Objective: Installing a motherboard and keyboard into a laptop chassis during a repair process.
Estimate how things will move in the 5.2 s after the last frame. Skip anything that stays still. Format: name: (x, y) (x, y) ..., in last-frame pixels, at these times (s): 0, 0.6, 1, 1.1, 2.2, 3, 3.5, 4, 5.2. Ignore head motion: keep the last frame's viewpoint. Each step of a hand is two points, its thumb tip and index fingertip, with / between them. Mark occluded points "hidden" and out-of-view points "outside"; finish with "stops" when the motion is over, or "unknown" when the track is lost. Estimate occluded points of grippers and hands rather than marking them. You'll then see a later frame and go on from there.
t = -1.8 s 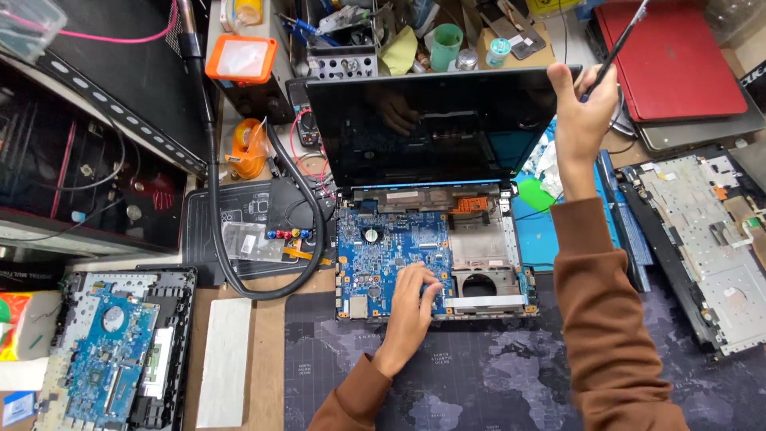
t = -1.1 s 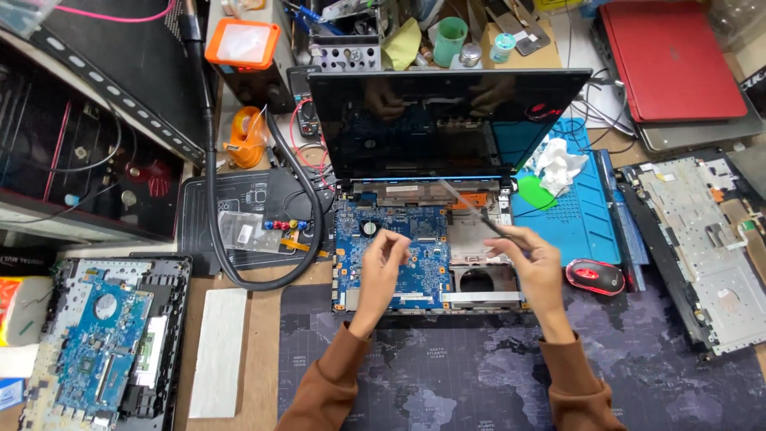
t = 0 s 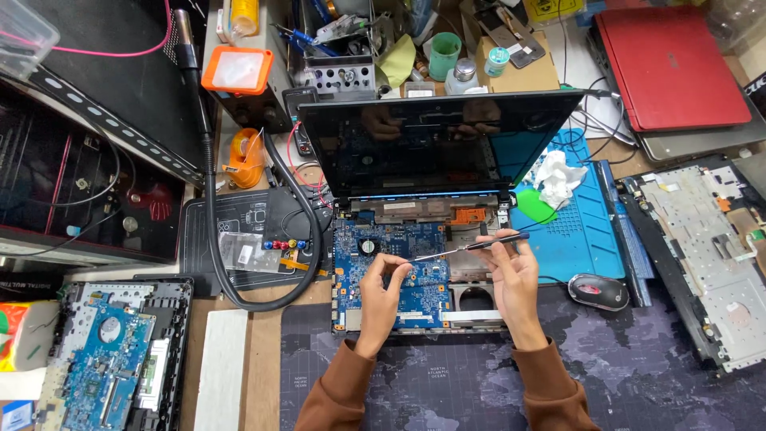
dark-handled precision screwdriver: (469, 247) (472, 247) (472, 248) (475, 250) (477, 245) (415, 184) (331, 201) (331, 200) (335, 182)
left hand: (407, 263)/(408, 267) (407, 263)/(408, 267) (407, 264)/(409, 269) (409, 264)/(409, 271) (344, 240)/(338, 221) (347, 242)/(332, 221) (347, 243)/(336, 221) (345, 242)/(341, 225) (348, 242)/(344, 224)
right hand: (497, 245)/(500, 235) (498, 245)/(500, 235) (496, 246)/(499, 237) (498, 246)/(500, 240) (502, 240)/(505, 229) (413, 190)/(449, 158) (339, 198)/(335, 170) (328, 206)/(334, 183) (336, 186)/(337, 173)

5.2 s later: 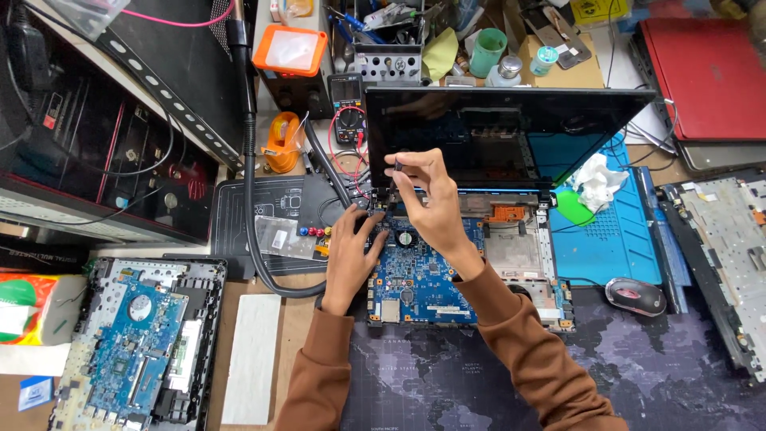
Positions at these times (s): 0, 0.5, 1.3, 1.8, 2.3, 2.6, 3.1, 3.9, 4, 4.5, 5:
dark-handled precision screwdriver: (396, 169) (401, 171) (401, 178) (391, 175) (396, 175) (390, 177) (396, 181) (373, 179) (384, 180) (381, 183) (418, 157)
right hand: (396, 173)/(399, 160) (398, 177)/(406, 158) (392, 184)/(406, 169) (385, 183)/(388, 169) (395, 178)/(403, 166) (390, 181)/(392, 170) (391, 186)/(398, 176) (380, 181)/(378, 174) (379, 184)/(386, 176) (381, 185)/(383, 174) (425, 162)/(423, 144)

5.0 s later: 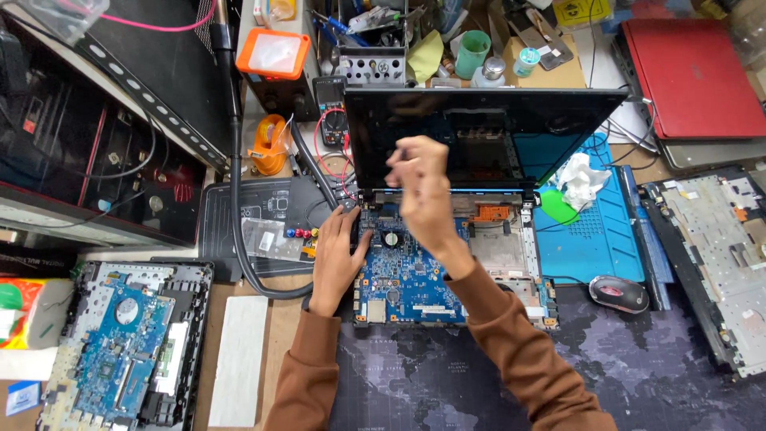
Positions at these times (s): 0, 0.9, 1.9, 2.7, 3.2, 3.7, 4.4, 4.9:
dark-handled precision screwdriver: (397, 158) (477, 269) (375, 106) (353, 71) (346, 68) hidden hidden hidden
black Acer laptop with exposed motherboard: (451, 198) (452, 232) (452, 228) (454, 231) (455, 232) (455, 230) (470, 231) (462, 208)
left hand: (372, 234)/(359, 212) (353, 237)/(350, 206) (363, 240)/(358, 219) (362, 235)/(362, 217) (363, 239)/(362, 217) (363, 249)/(359, 223) (487, 296)/(455, 252) (491, 295)/(454, 247)
right hand: (405, 162)/(402, 144) (475, 276)/(467, 238) (375, 112)/(368, 101) (356, 74)/(353, 68) (350, 76)/(344, 74) (399, 172)/(395, 154) (512, 249)/(506, 239) (516, 161)/(511, 155)

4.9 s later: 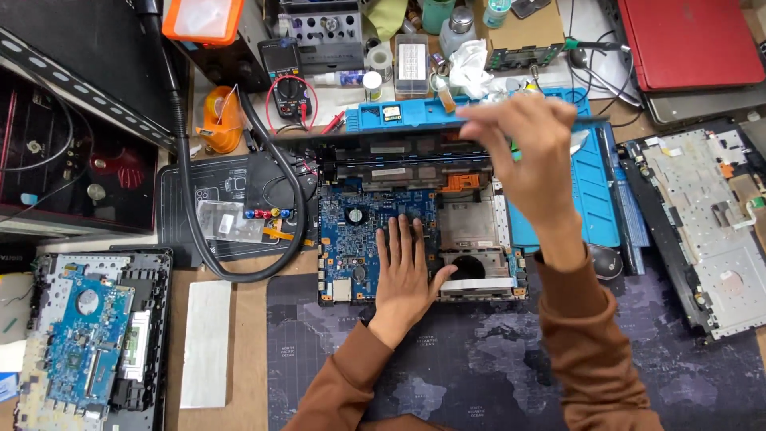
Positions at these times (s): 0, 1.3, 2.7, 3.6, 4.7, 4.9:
keyboard and palmrest assembly: (703, 227) (703, 227) (743, 227) outside (658, 321) (562, 321)
left hand: (458, 268)/(418, 221) (458, 269)/(423, 225) (607, 166)/(649, 140) (622, 158)/(690, 121) (518, 247)/(533, 247) (422, 245)/(437, 237)
right hand: (463, 125)/(459, 119) (448, 223)/(455, 190) (630, 255)/(663, 202) (730, 242)/(725, 207) (718, 265)/(721, 233) (650, 259)/(678, 210)

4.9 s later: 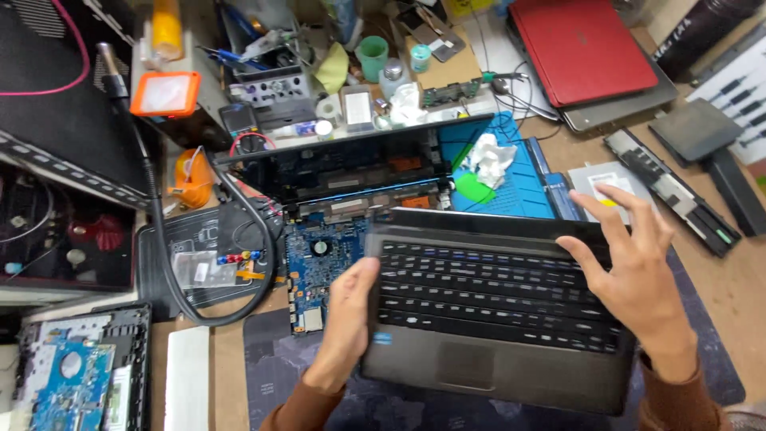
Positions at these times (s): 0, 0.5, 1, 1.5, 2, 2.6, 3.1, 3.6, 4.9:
keyboard and palmrest assembly: (500, 309) (385, 298) (381, 283) stops
thin metal pry tool: hidden hidden hidden hidden hidden hidden hidden (290, 59) (451, 264)
left hand: (375, 260)/(391, 252) (276, 271)/(286, 273) (285, 262)/(282, 266) (272, 248)/(280, 249) (255, 203)/(275, 202) (252, 204)/(272, 203) (255, 204)/(274, 203) (252, 204)/(272, 205) (376, 295)/(378, 283)
right hand: (566, 243)/(576, 198) (481, 253)/(488, 242) (459, 233)/(468, 222) (461, 231)/(469, 220) (348, 208)/(385, 201) (290, 91)/(277, 85) (287, 88)/(284, 80) (338, 36)/(332, 49) (419, 272)/(410, 276)

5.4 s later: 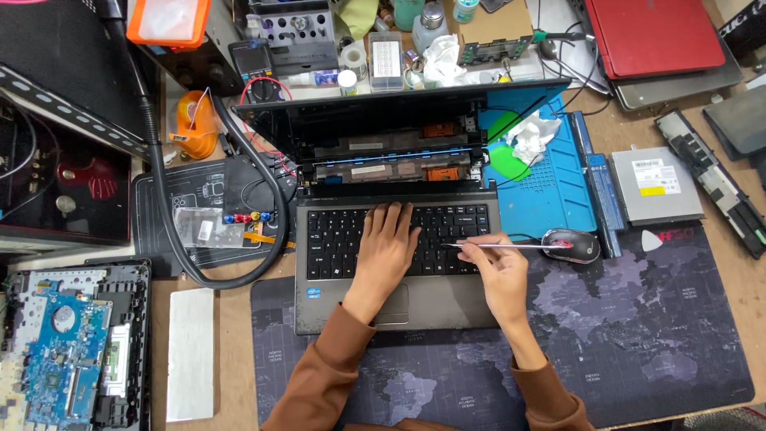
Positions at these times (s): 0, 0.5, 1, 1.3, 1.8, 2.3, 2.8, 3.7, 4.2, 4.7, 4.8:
thin metal pry tool: (505, 245) (491, 200) (452, 260) (451, 250) (474, 164) (478, 166) (471, 176) (411, 209) (427, 209) (393, 259) (393, 258)
left hand: (417, 229)/(409, 208) (423, 211)/(410, 208) (417, 204)/(408, 209) (416, 203)/(408, 209) (416, 203)/(407, 208) (417, 204)/(409, 207) (381, 209)/(375, 209) (367, 213)/(376, 214) stops
right hand: (467, 244)/(469, 242) (462, 202)/(461, 199) (442, 227)/(442, 234) (438, 223)/(439, 230) (452, 180)/(450, 182) (452, 184)/(450, 184) (451, 184)/(452, 182) (404, 213)/(397, 213) (409, 206)/(403, 212) (401, 230)/(394, 235) (402, 229)/(394, 234)

